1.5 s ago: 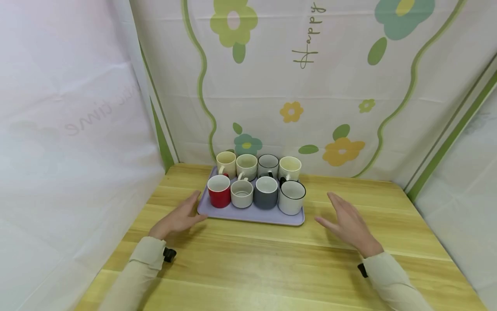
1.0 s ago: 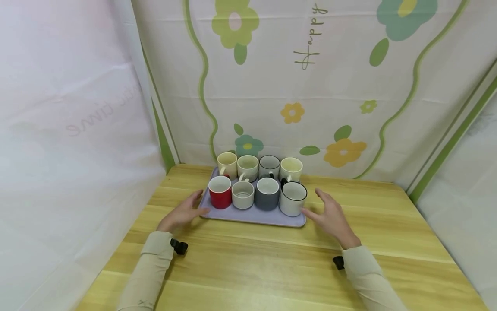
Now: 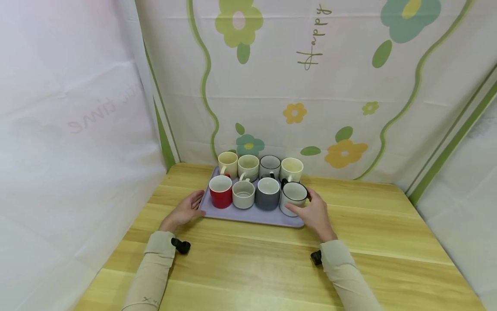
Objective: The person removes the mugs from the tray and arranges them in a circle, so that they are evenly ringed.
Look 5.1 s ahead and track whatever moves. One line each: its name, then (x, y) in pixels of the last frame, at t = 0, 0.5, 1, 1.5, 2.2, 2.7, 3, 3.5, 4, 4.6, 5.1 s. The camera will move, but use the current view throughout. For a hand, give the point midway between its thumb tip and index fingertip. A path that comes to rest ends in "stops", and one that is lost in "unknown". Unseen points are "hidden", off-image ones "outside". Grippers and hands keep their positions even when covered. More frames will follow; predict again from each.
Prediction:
white mug with black rim and handle: (294, 198) (294, 198) (296, 198) (318, 189) (344, 181) (346, 181) stops
right hand: (294, 197) (295, 196) (296, 194) (319, 186) (346, 178) (351, 177) (352, 181) (353, 182) (342, 174) (293, 185) (273, 188)

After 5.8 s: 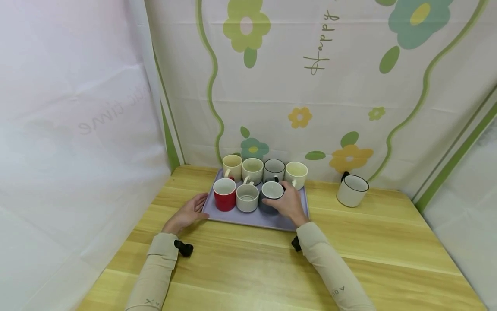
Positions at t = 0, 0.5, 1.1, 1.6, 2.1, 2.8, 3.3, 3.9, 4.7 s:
dark gray mug: (272, 198) (274, 202) (303, 207) (330, 208) (332, 207) (335, 202) stops
right hand: (271, 194) (272, 200) (302, 204) (330, 205) (336, 203) (344, 202) (344, 200) (341, 190) (261, 191)

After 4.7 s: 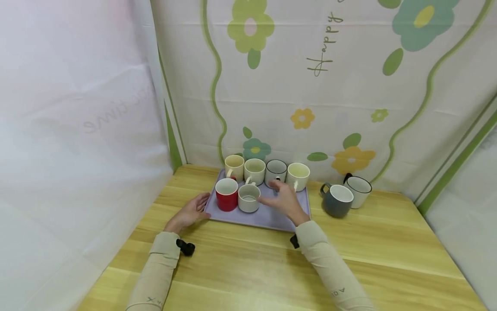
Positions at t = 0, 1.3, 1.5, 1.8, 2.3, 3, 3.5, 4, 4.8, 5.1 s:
short off-white mug: (249, 198) (268, 203) (286, 209) (327, 224) (377, 230) (384, 211) (379, 203) stops
right hand: (263, 192) (266, 203) (286, 210) (329, 224) (381, 230) (390, 211) (385, 203) (384, 194) (289, 187) (253, 189)

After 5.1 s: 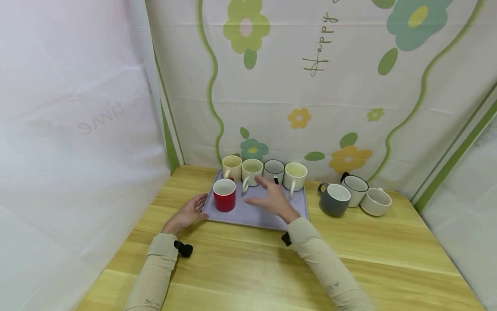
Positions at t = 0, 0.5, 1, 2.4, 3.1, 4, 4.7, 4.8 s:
red mug: (224, 195) (225, 196) (225, 197) (378, 232) (405, 221) (400, 218) stops
right hand: (250, 189) (222, 191) (222, 190) (384, 227) (415, 218) (409, 206) (317, 189) (306, 189)

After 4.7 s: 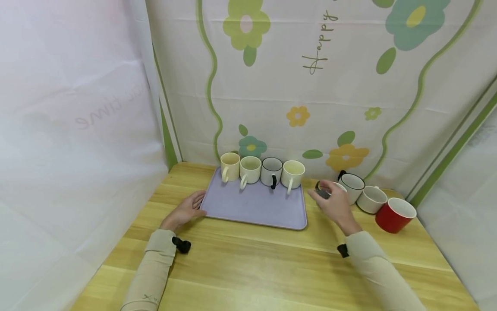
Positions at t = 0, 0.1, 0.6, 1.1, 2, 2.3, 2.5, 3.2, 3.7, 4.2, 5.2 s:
large cream textured mug: (293, 174) (293, 174) (293, 174) (293, 176) (312, 209) (346, 233) (370, 239) (395, 237) stops
right hand: (315, 187) (304, 187) (291, 183) (294, 186) (336, 217) (382, 243) (402, 251) (428, 253) (424, 244) (402, 215) (279, 179)

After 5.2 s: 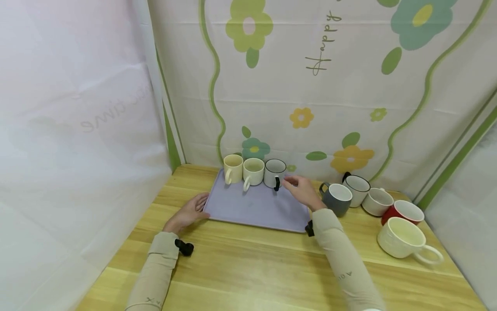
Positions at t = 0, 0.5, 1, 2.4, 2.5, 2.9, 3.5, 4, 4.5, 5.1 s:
white mug with black rim and handle: (275, 173) (275, 173) (275, 180) (375, 242) (376, 246) (378, 250) stops
right hand: (283, 181) (274, 181) (277, 185) (390, 259) (391, 261) (393, 265) (394, 263) (392, 264) (406, 264) (348, 222)

